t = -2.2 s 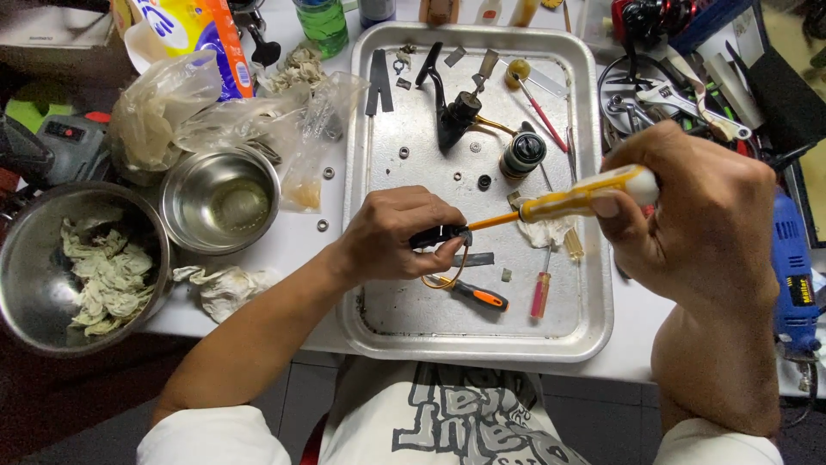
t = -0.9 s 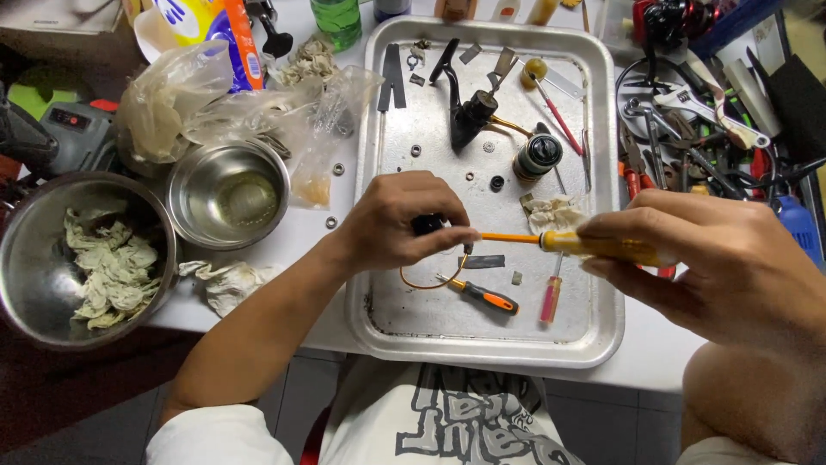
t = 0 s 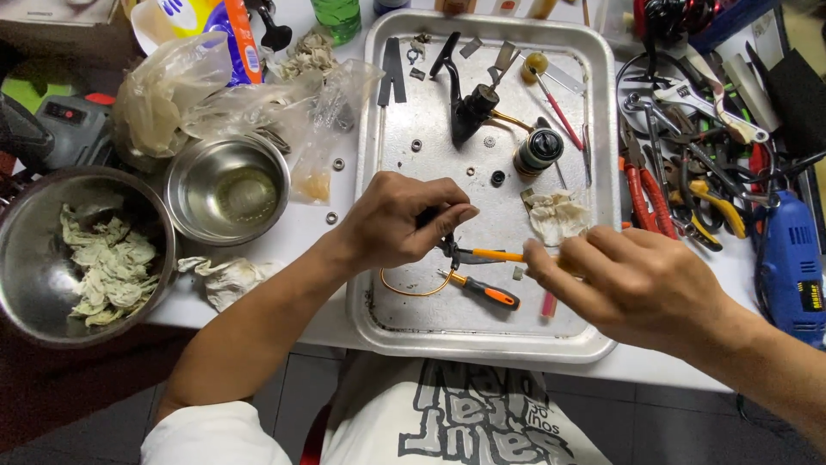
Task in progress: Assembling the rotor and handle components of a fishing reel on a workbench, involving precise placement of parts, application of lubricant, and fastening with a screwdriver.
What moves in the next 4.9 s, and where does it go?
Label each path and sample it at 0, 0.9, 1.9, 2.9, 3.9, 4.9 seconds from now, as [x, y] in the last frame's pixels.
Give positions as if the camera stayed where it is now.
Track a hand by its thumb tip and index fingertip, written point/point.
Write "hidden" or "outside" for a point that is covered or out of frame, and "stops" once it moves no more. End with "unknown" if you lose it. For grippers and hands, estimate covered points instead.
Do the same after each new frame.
black reel rotor with gold bail wire: [432, 226] [436, 232] [438, 231] [449, 261] [452, 192] [479, 181]
large yellow screwdriver: [532, 258] [530, 269] [526, 258] [529, 276] [510, 247] [514, 253]
left hand: [471, 213]/[466, 217] [472, 218]/[467, 218] [471, 211]/[465, 215] [472, 243]/[469, 242] [427, 144]/[450, 162] [495, 214]/[469, 158]
right hand: [549, 258]/[533, 246] [520, 274]/[518, 282] [557, 273]/[518, 247] [521, 278]/[489, 283] [499, 228]/[503, 183] [525, 209]/[531, 202]

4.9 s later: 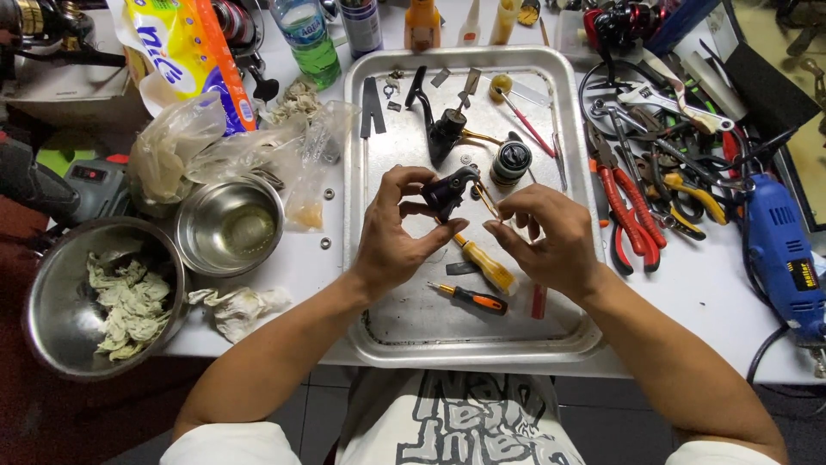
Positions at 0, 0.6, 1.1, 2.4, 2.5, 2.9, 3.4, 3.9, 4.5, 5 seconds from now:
black reel rotor with gold bail wire: [447, 195] [447, 199] [406, 161] [396, 220] [398, 220] [411, 224] [415, 232] stops
large yellow screwdriver: [481, 260] [481, 260] [481, 260] [518, 236] [518, 238] [516, 251] [519, 259] [512, 266] [508, 254] [513, 251]
left hand: [464, 224]/[433, 176] [467, 231]/[432, 195] [417, 178]/[395, 145] [420, 206]/[422, 221] [421, 208]/[421, 222] [437, 221]/[431, 236] [438, 232]/[438, 239] [440, 231]/[433, 244] [435, 224]/[432, 227] [439, 226]/[435, 226]
right hand: [492, 216]/[496, 210] [493, 213]/[492, 209] [484, 230]/[494, 228] [529, 253]/[529, 226] [529, 252]/[523, 224] [538, 247]/[518, 243] [525, 276]/[521, 254] [507, 275]/[512, 253] [503, 267]/[501, 248] [505, 266]/[508, 248]

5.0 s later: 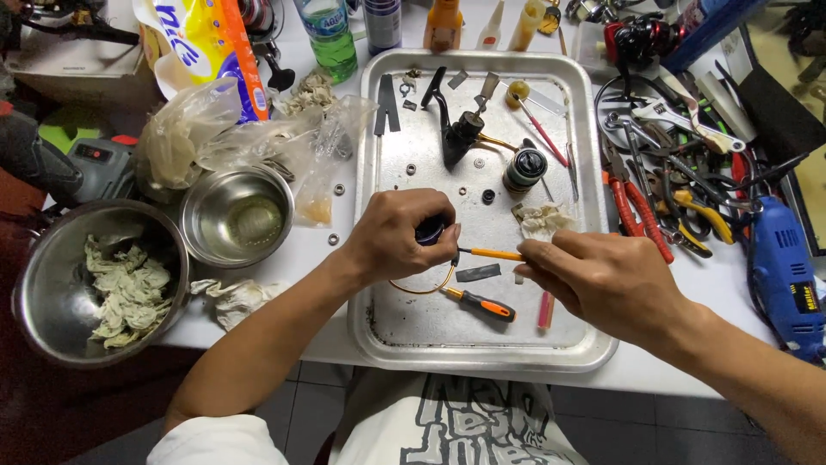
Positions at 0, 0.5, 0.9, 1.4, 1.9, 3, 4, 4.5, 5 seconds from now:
black reel rotor with gold bail wire: [430, 232] [423, 228] [419, 197] [434, 202] [479, 214] [484, 213] [486, 211] [481, 210] [483, 217]
large yellow screwdriver: [529, 258] [524, 259] [528, 227] [483, 233] [516, 239] stops
left hand: [455, 229]/[449, 229] [448, 225]/[447, 227] [449, 192]/[439, 195] [430, 164]/[434, 170] [484, 241]/[476, 196] [480, 240]/[475, 192] [483, 241]/[478, 195] [478, 234]/[474, 193] [481, 243]/[478, 193]
right hand: [520, 273]/[524, 255] [513, 269]/[520, 251] [511, 249]/[522, 225] [491, 240]/[486, 212] [515, 219]/[510, 217] [534, 243]/[539, 168] [531, 245]/[534, 178] [558, 182]/[527, 178] [551, 188]/[538, 172]

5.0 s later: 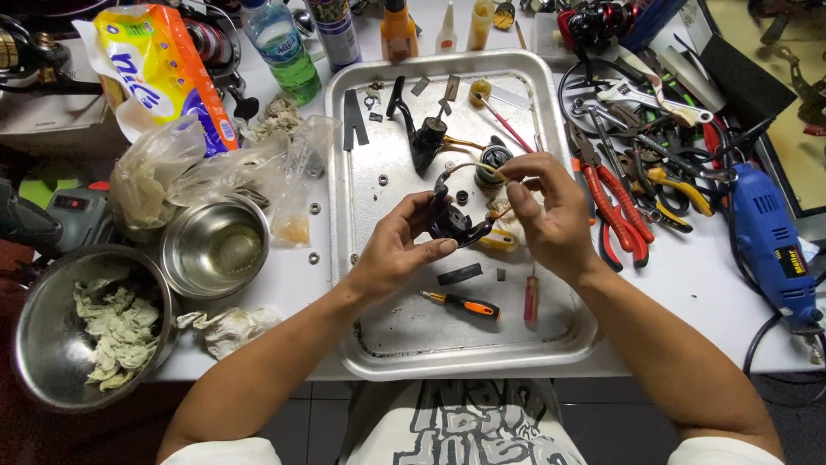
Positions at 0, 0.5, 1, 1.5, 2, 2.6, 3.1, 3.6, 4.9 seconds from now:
right hand: [512, 185]/[500, 170] [556, 187]/[497, 181] [517, 178]/[505, 166] [470, 251]/[478, 196] [517, 180]/[482, 180] [478, 256]/[481, 196] [525, 209]/[496, 180] [508, 248]/[498, 189] [509, 195]/[505, 167]

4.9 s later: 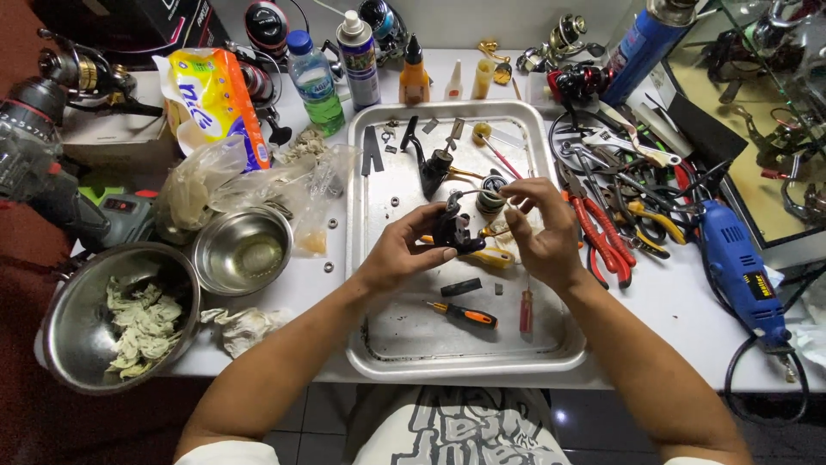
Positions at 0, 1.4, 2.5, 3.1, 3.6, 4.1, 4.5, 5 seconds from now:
black reel rotor with gold bail wire: [452, 230] [451, 230] [448, 225] [447, 230] [467, 243] [464, 273] [458, 194] [453, 214]
left hand: [453, 254]/[451, 206] [455, 254]/[451, 208] [455, 246]/[443, 205] [454, 250]/[446, 207] [470, 269]/[464, 221] [465, 298]/[458, 248] [472, 217]/[459, 172] [463, 234]/[453, 189]
right hand: [506, 210]/[503, 189] [494, 224]/[494, 195] [471, 255]/[480, 208] [472, 260]/[476, 218] [498, 270]/[491, 212] [512, 306]/[501, 245] [496, 246]/[520, 167] [482, 247]/[492, 194]

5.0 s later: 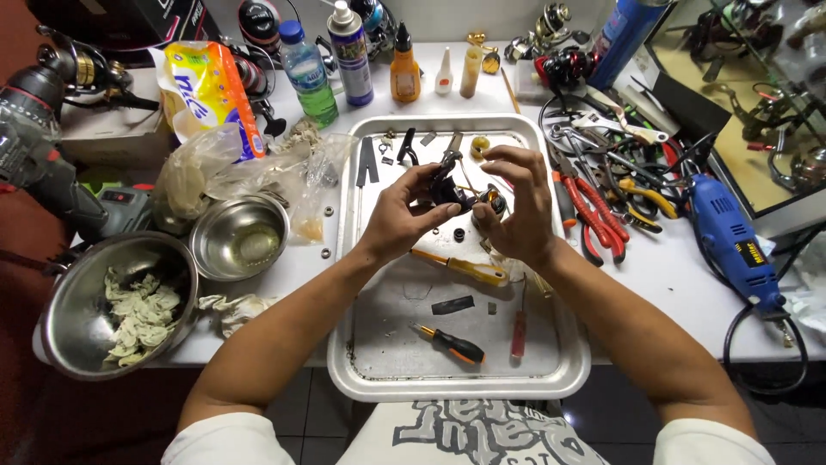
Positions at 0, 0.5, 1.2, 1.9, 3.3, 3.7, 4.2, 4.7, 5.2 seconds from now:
black reel rotor with gold bail wire: [445, 189] [443, 188] [446, 193] [449, 196] [462, 209] [450, 197] [450, 198] [445, 197] [442, 192]
left hand: [456, 209]/[445, 168] [453, 210]/[447, 171] [450, 216]/[449, 169] [449, 218]/[449, 172] [461, 229]/[462, 185] [452, 215]/[450, 175] [450, 216]/[453, 175] [450, 212]/[450, 173] [448, 204]/[446, 169]
right hand: [474, 217]/[482, 166] [504, 181]/[486, 168] [492, 183]/[488, 165] [503, 169]/[486, 172] [515, 187]/[496, 165] [494, 194]/[492, 166] [521, 180]/[491, 174] [524, 200]/[497, 162] [510, 216]/[493, 166]

